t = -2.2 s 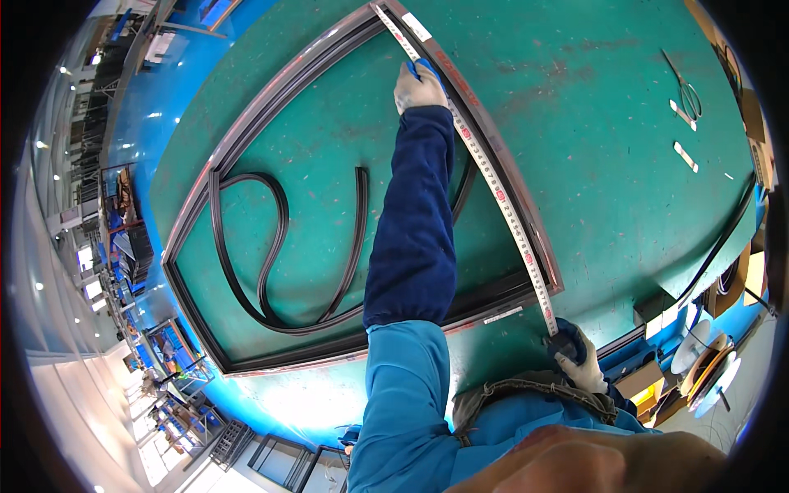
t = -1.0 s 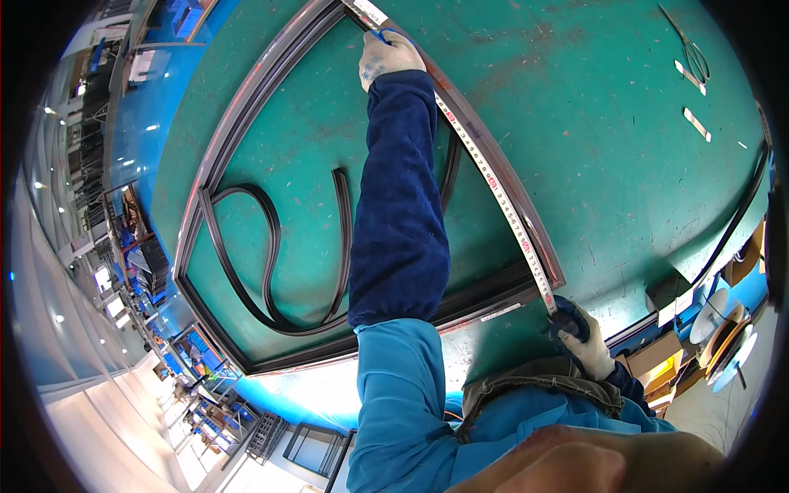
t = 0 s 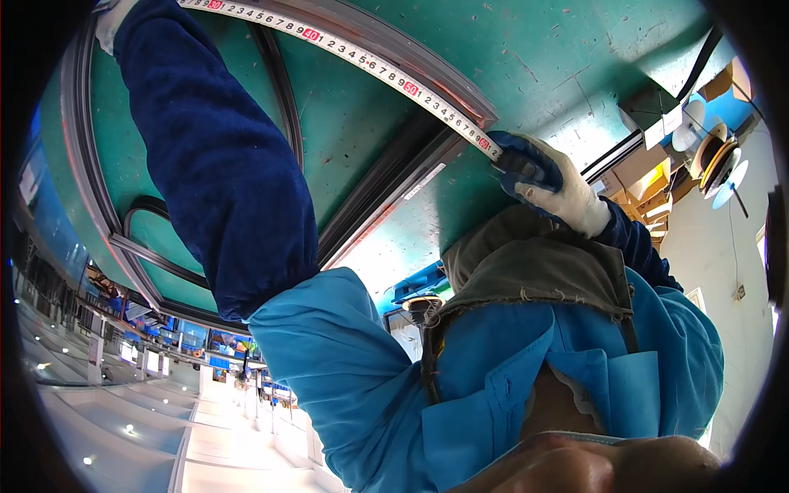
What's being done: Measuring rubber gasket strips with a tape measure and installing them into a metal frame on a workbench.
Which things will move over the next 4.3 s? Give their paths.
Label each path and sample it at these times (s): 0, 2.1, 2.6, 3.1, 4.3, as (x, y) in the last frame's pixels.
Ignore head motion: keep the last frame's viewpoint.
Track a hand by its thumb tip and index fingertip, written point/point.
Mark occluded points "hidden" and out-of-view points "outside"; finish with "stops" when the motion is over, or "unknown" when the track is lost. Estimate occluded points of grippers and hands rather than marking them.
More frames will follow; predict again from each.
blue tape measure: (520, 166) (519, 164) (519, 165) (524, 165) (573, 354)
right hand: (520, 188)/(506, 137) (520, 190)/(508, 138) (517, 189)/(507, 138) (523, 193)/(514, 136) (566, 347)/(579, 321)

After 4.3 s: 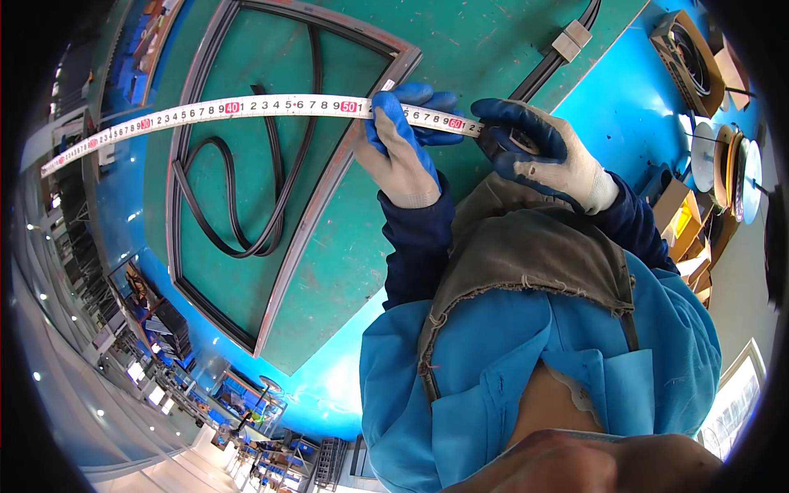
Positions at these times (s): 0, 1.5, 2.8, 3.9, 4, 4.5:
blue tape measure: (503, 141) (531, 189) (528, 190) (564, 53) (574, 22) outside
left hand: (375, 101)/(419, 91) (464, 136)/(477, 136) (473, 146)/(482, 140) (461, 44)/(471, 37) (450, 28)/(457, 22) (502, 142)/(493, 144)
right hand: (512, 171)/(489, 107) (539, 185)/(517, 149) (530, 178)/(507, 157) (567, 71)/(540, 49) (578, 36)/(550, 22) outside

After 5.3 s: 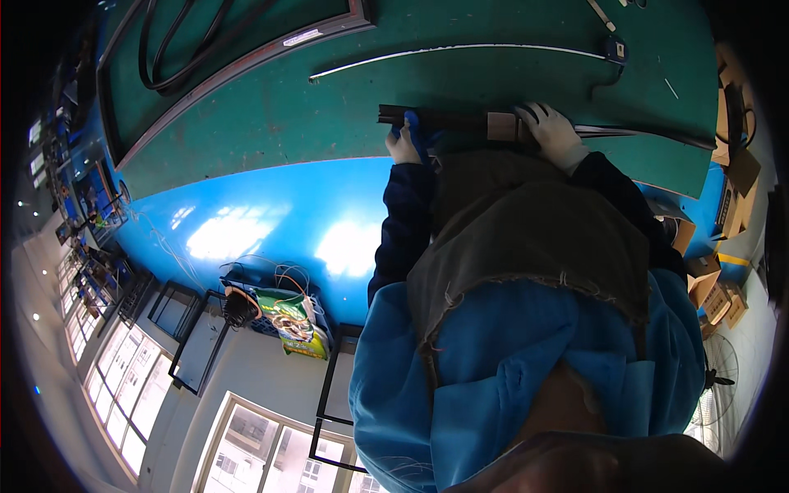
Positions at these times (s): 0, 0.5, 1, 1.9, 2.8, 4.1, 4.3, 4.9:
blue tape measure: (615, 51) (615, 51) (615, 51) (592, 99) (580, 132) (547, 82) stops
long black rubber gasket strip: (589, 131) (473, 121) (465, 124) (455, 123) (470, 125) (557, 123) (545, 114) (506, 118)
left hand: (408, 116)/(412, 116) (268, 124)/(275, 119) (297, 123)/(306, 114) (314, 135)/(323, 112) (304, 137)/(320, 110) (446, 124)/(435, 111) (392, 104)/(407, 100) (378, 102)/(391, 96)
right hand: (531, 140)/(518, 107) (538, 130)/(522, 106) (596, 76)/(601, 48) (598, 109)/(588, 77) (581, 137)/(575, 114) (649, 152)/(654, 137) (640, 190)/(640, 183) (584, 142)/(577, 116)

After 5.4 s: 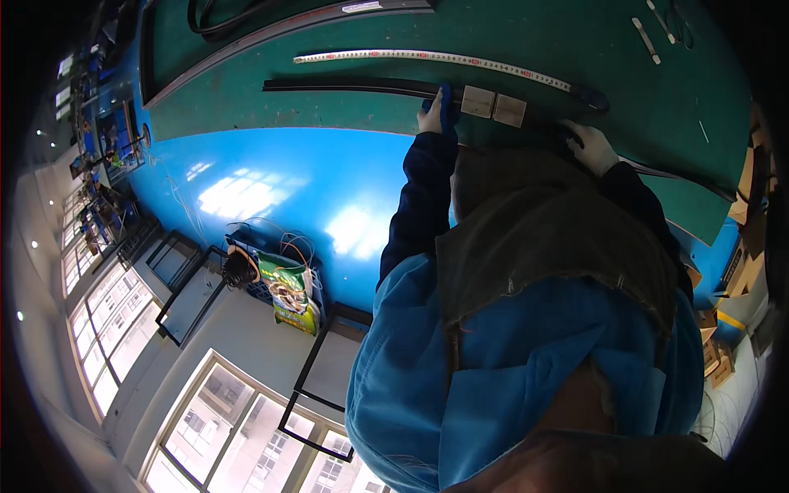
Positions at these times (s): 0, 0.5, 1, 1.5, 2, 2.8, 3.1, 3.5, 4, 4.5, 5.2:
blue tape measure: (590, 97) (590, 97) (579, 91) (541, 115) (521, 115) (529, 117) (531, 117) (530, 118) (533, 119) (530, 117) (538, 116)
long black rubber gasket strip: (538, 121) (444, 93) (448, 92) (451, 94) (455, 96) (455, 90) (455, 90) (455, 90) (455, 90) (455, 90) (423, 85)
left hand: (440, 86)/(441, 93) (379, 81)/(394, 71) (325, 78)/(322, 73) (292, 94)/(324, 70) (297, 83)/(317, 61) (300, 79)/(315, 66) (302, 79)/(315, 65) (304, 80)/(316, 66) (302, 81)/(315, 68) (374, 84)/(403, 69) (454, 94)/(446, 96)
right hand: (569, 140)/(563, 120) (587, 123)/(585, 92) (582, 103)/(579, 72) (547, 127)/(542, 94) (530, 129)/(521, 95) (533, 130)/(528, 95) (535, 133)/(528, 97) (540, 134)/(536, 97) (535, 134)/(532, 99) (534, 133)/(534, 97) (537, 128)/(541, 95)

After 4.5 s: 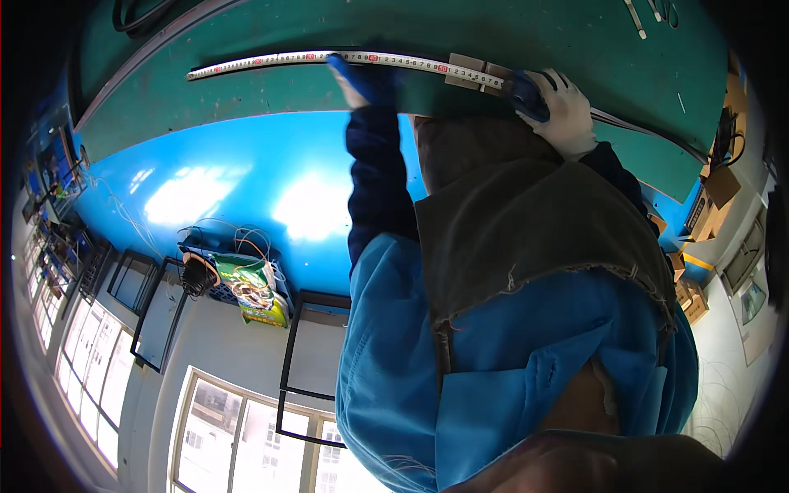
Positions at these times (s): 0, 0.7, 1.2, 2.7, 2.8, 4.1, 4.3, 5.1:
blue tape measure: (525, 92) (532, 91) (537, 95) (506, 80) (508, 80) (511, 81) (510, 82) (502, 37)
long black rubber gasket strip: (432, 62) (387, 55) (423, 68) (425, 63) (428, 62) (437, 73) (438, 73) (524, 82)
left hand: (334, 58)/(368, 38) (424, 63)/(414, 67) (392, 66)/(395, 73) (223, 85)/(243, 74) (225, 84)/(245, 73) (241, 71)/(258, 55) (244, 75)/(258, 58) (251, 79)/(264, 59)
right hand: (524, 108)/(527, 70) (528, 103)/(535, 68) (533, 105)/(541, 71) (511, 96)/(507, 59) (512, 96)/(507, 60) (517, 99)/(518, 57) (519, 101)/(521, 59) (504, 56)/(502, 18)

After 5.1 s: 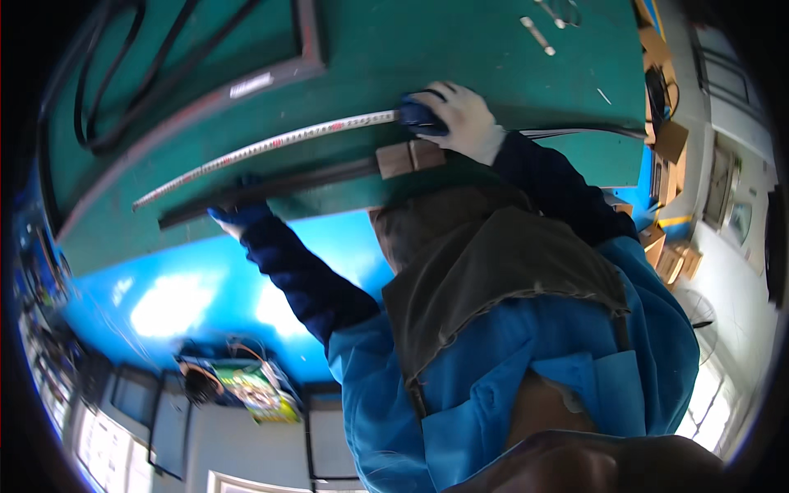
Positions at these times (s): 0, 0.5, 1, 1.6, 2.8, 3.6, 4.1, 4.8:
blue tape measure: (419, 116) (442, 93) stops
thin cutting blade with white taped ends: (549, 12) (549, 12) (549, 12) (556, 5) (417, 158) (411, 159) (409, 157) (403, 163)
left hand: (211, 202)/(218, 179) (239, 199)/(228, 207) (256, 197)/(245, 195) (280, 163)/(273, 154) (388, 113)/(404, 111) (389, 119)/(390, 118) (377, 121)/(379, 122) (379, 128)/(381, 128)
right hand: (426, 132)/(415, 96) (483, 68)/(488, 43) (543, 24)/(556, 19) (541, 19)/(549, 14) (407, 184)/(418, 180) (403, 195)/(402, 188) (410, 188)/(411, 185) (400, 197)/(401, 197)

